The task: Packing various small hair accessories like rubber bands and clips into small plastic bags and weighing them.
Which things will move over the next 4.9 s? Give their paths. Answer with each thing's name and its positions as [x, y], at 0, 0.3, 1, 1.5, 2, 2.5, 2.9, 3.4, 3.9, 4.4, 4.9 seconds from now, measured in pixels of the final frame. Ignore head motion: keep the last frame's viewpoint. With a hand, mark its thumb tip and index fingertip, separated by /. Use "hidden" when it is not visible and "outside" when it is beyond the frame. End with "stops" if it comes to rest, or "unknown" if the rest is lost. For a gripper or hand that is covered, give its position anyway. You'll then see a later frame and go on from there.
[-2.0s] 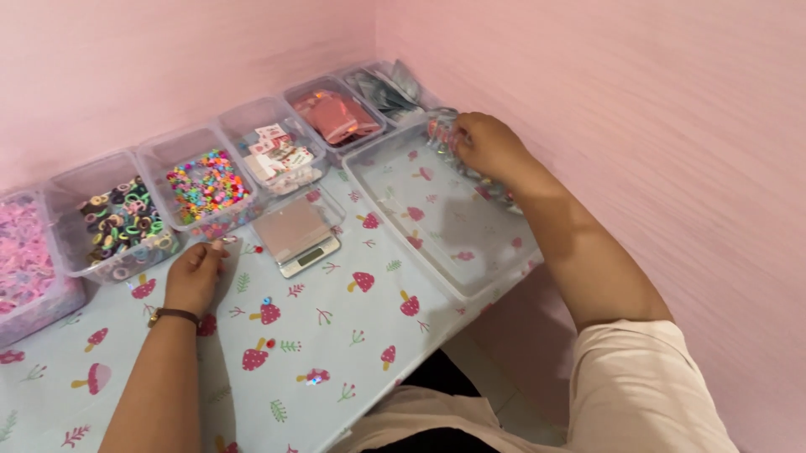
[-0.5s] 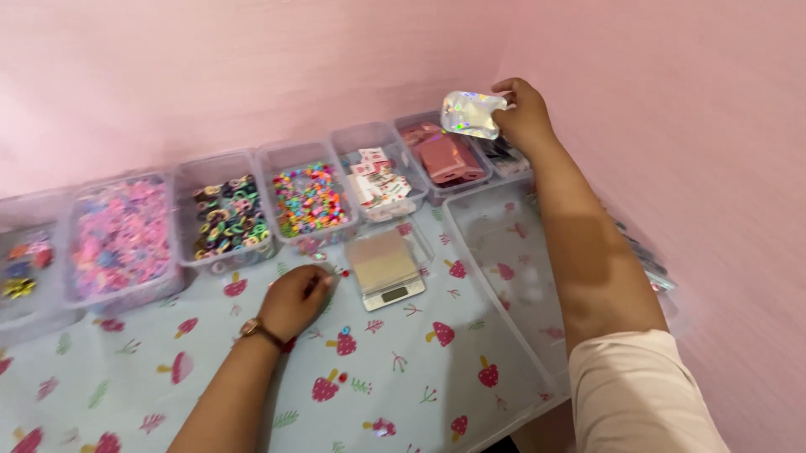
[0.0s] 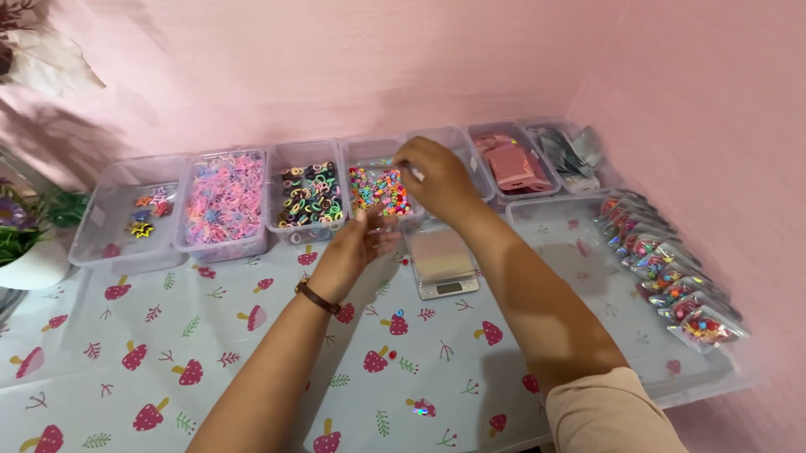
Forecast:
holographic zip pouch: [401, 176] [361, 184] [362, 190] [363, 207] [365, 236] [366, 246] [368, 252] stops
left hand: [358, 209]/[384, 205] [337, 191]/[373, 186] [331, 187]/[368, 168] [329, 187]/[370, 177] [354, 208]/[379, 206] [345, 226]/[381, 226] [350, 231]/[386, 233] stops
right hand: [403, 169]/[392, 162] [387, 189]/[377, 190] [388, 210]/[381, 212] [385, 193]/[375, 183] [373, 222]/[367, 218] [438, 174]/[437, 177] [440, 176]/[433, 162] [443, 167]/[438, 170] [431, 177]/[444, 169] [430, 176]/[435, 161] [450, 164]/[450, 154]

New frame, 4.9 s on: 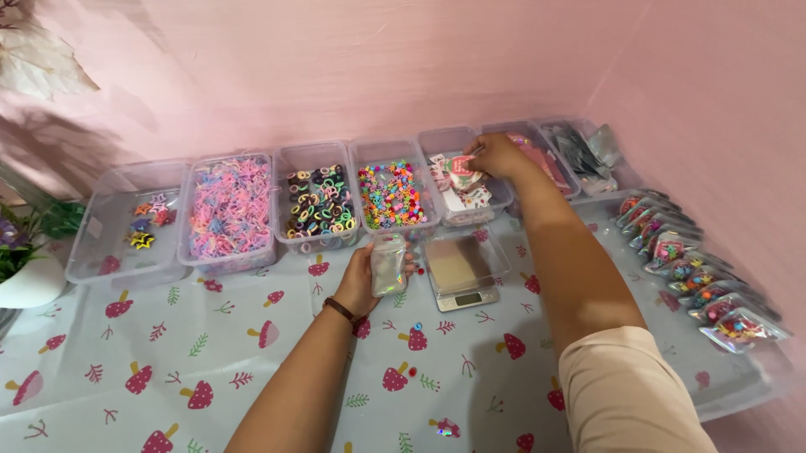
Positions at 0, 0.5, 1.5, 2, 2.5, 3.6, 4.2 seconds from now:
small red and white label card: [462, 165] [455, 169] [390, 253] [383, 269] [389, 278] [383, 264] [386, 266]
right hand: [467, 167]/[466, 155] [465, 171]/[459, 171] [396, 244]/[386, 245] [400, 247]/[392, 246] [394, 274]/[399, 274] [381, 258]/[391, 269] [378, 248]/[385, 259]

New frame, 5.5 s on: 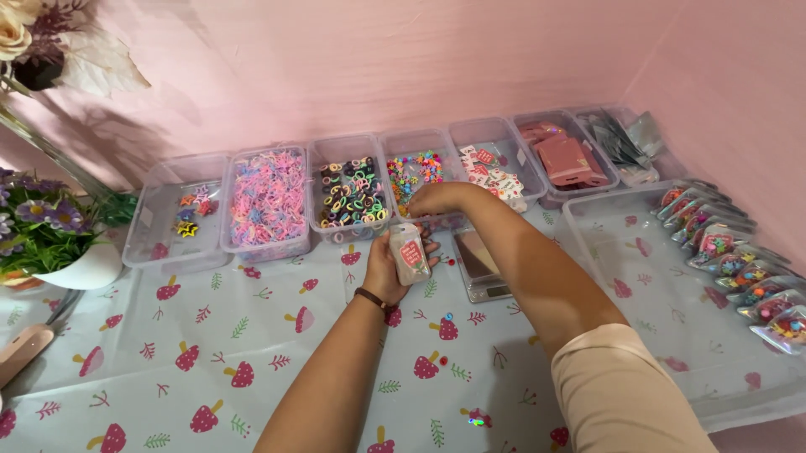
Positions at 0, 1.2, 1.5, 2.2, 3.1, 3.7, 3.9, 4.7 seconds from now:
holographic zip pouch: [409, 254] [407, 251] [410, 253] [406, 253] [407, 256] [410, 257] [411, 258] [421, 242]
handful of colorful mini hair clips: hidden [441, 188] [441, 198] [444, 199] [432, 242] [433, 245] [433, 244] [436, 214]
left hand: [388, 232]/[422, 226] [391, 229]/[425, 227] [405, 230]/[430, 232] [400, 226]/[425, 231] [411, 237]/[421, 237] [413, 236]/[425, 232] [412, 239]/[426, 244] [420, 238]/[433, 234]
right hand: [410, 218]/[412, 219] [431, 168]/[431, 174] [430, 184]/[428, 184] [438, 184]/[434, 185] [416, 232]/[417, 237] [420, 234]/[426, 246] [422, 238]/[429, 251] [417, 217]/[423, 225]

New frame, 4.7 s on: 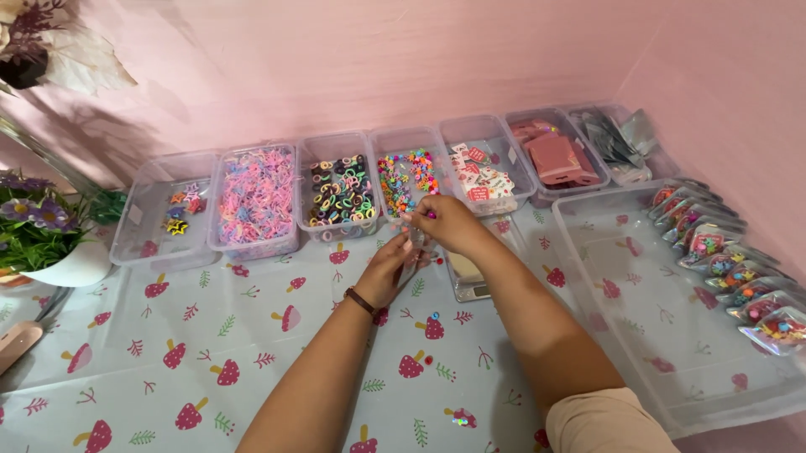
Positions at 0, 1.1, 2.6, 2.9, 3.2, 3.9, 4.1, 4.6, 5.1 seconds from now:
handful of colorful mini hair clips: [428, 215] [421, 224] [418, 261] [426, 245] [415, 262] [429, 241] [413, 264] stops
left hand: [412, 240]/[426, 236] [389, 232]/[413, 238] [398, 237]/[435, 245] [397, 236]/[433, 245] [403, 241]/[426, 245] [396, 240]/[431, 246] stops
right hand: [409, 218]/[415, 227] [405, 228]/[403, 233] [427, 221]/[423, 231] [422, 219]/[417, 214] [412, 236]/[413, 240] [427, 220]/[421, 224] [419, 227]/[412, 225] [411, 237]/[411, 234] [413, 240]/[410, 242]

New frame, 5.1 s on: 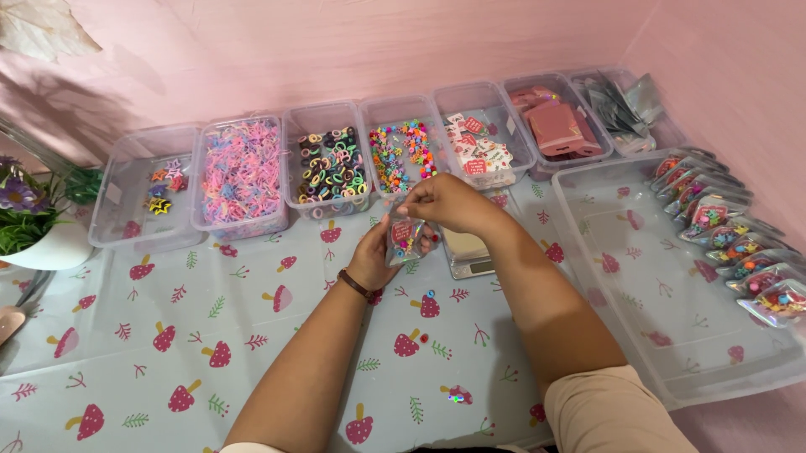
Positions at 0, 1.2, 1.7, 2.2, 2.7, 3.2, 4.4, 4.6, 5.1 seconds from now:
left hand: [386, 222]/[407, 217] [397, 222]/[423, 229] [398, 219]/[424, 225] [396, 217]/[418, 221] [392, 213]/[421, 222] [394, 212]/[427, 225] [389, 212]/[420, 221] [396, 215]/[422, 221] [394, 215]/[417, 213]
right hand: [406, 218]/[403, 220] [407, 219]/[420, 237] [407, 215]/[419, 236] [407, 213]/[422, 230] [413, 192]/[411, 189] [413, 183]/[402, 187] [414, 201]/[408, 198] [402, 215]/[404, 208] [422, 193]/[407, 177]

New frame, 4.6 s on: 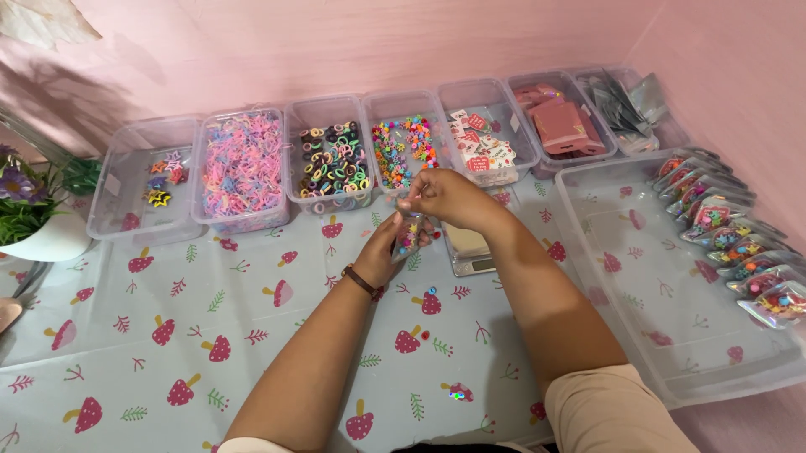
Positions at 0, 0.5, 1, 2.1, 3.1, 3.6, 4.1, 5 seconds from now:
right hand: [405, 211]/[407, 204] [425, 190]/[410, 174] [406, 174]/[407, 178] [403, 193]/[403, 189] [417, 220]/[404, 229] [399, 213]/[396, 218] [408, 201]/[410, 190] [417, 225]/[414, 243]

